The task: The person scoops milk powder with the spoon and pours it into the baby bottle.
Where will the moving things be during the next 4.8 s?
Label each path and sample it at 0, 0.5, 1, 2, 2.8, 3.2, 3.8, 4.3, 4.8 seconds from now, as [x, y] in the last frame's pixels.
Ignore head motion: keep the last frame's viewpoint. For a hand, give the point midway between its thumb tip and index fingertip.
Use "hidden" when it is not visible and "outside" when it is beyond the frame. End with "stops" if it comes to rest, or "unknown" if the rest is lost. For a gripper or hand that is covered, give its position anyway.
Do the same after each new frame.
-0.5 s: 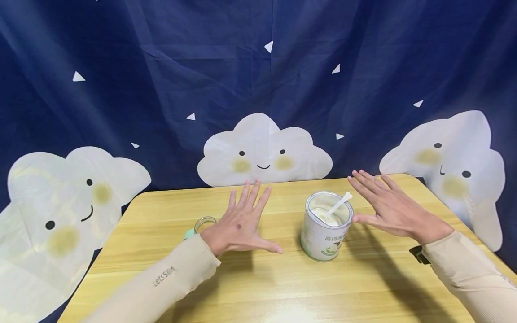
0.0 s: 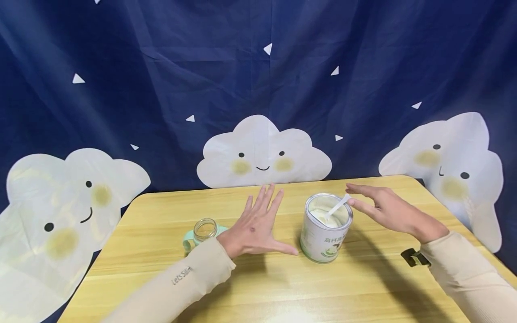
white plastic measuring spoon: [337, 206] [337, 206] [336, 206] [332, 212] [339, 205] [339, 207] [340, 202] [338, 193] [330, 190]
left hand: [289, 219] [301, 219] [318, 218] [325, 218] [324, 217] [324, 217] [320, 217] [296, 208] [279, 203]
right hand: [348, 194] [348, 196] [344, 200] [334, 204] [356, 193] [357, 195] [358, 191] [359, 183] [351, 180]

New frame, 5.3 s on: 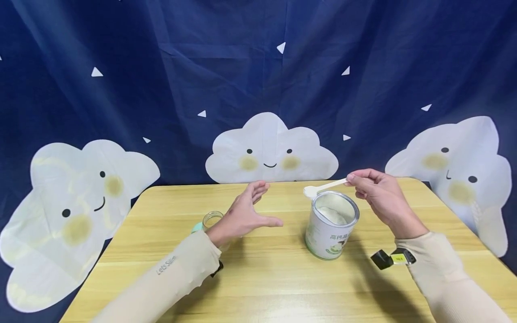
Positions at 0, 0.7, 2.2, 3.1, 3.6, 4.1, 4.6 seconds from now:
white plastic measuring spoon: [326, 187] [312, 186] [266, 194] [244, 197] [238, 197] [231, 200] [226, 206]
left hand: [273, 201] [241, 203] [215, 226] [216, 229] stops
right hand: [348, 178] [333, 179] [287, 185] [263, 186] [257, 187] [249, 190] [243, 196]

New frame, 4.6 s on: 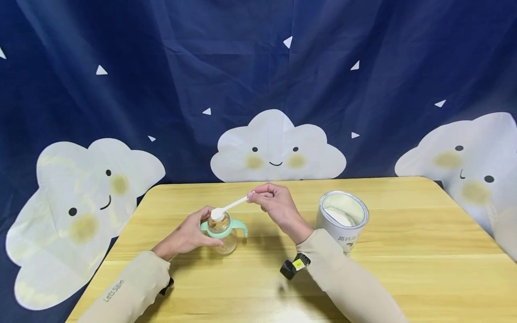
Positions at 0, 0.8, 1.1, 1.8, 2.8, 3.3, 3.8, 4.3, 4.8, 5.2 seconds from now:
white plastic measuring spoon: [231, 206] [232, 212] [232, 214] [230, 215] [234, 210] [243, 212] [269, 207] [293, 202] [316, 200] [328, 200]
left hand: [221, 231] [222, 230] [221, 231] [221, 230] [221, 231] [221, 230] [221, 229] [225, 217] [238, 211] [250, 211]
right hand: [248, 195] [245, 202] [246, 206] [244, 209] [251, 202] [259, 195] [285, 189] [313, 187] [336, 187] [350, 187]

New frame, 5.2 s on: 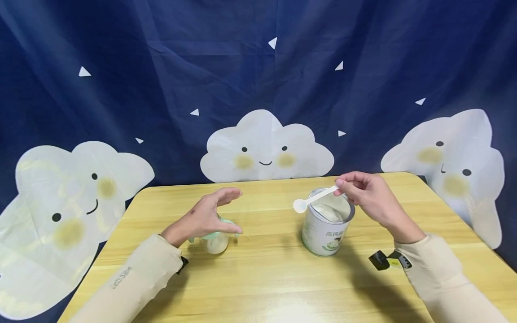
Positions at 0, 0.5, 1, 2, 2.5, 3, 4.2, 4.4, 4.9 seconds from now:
white plastic measuring spoon: [316, 197] [326, 195] [336, 192] [340, 198] [345, 202] [338, 201] [331, 202] [333, 200] [342, 197]
left hand: [240, 211] [254, 211] [270, 210] [295, 213] [310, 210] [318, 210] stops
right hand: [336, 184] [347, 183] [359, 182] [361, 189] [357, 193] [346, 197] [340, 190] [347, 188] [361, 189]

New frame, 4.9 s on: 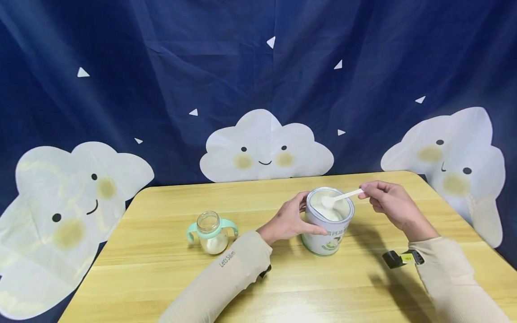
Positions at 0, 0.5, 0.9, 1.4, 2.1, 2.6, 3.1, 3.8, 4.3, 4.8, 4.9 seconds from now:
white plastic measuring spoon: [342, 196] [341, 197] [343, 193] [343, 190] [339, 188] [334, 187] [327, 186] [316, 186] [304, 185] [292, 185] [290, 186]
left hand: [320, 212] [320, 211] [320, 212] [313, 211] [304, 208] [293, 207] [285, 205] [266, 203] [251, 204] [241, 204] [238, 204]
right hand: [361, 189] [361, 190] [362, 187] [363, 182] [358, 180] [353, 178] [345, 177] [334, 176] [322, 176] [310, 175] [309, 175]

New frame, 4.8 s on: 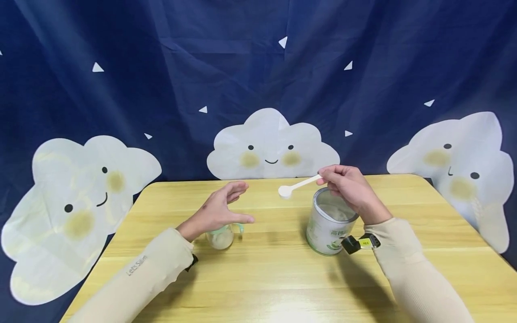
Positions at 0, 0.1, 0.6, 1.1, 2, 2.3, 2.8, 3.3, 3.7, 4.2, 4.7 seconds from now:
white plastic measuring spoon: [300, 184] [298, 184] [287, 185] [279, 187] [251, 193] [243, 196] [233, 202] [231, 206] [230, 208] stops
left hand: [248, 201] [246, 201] [231, 200] [226, 208] [222, 220] [220, 222] stops
right hand: [318, 174] [317, 174] [306, 175] [298, 176] [271, 183] [262, 186] [251, 193] [246, 196] [242, 197] [240, 205] [244, 207]

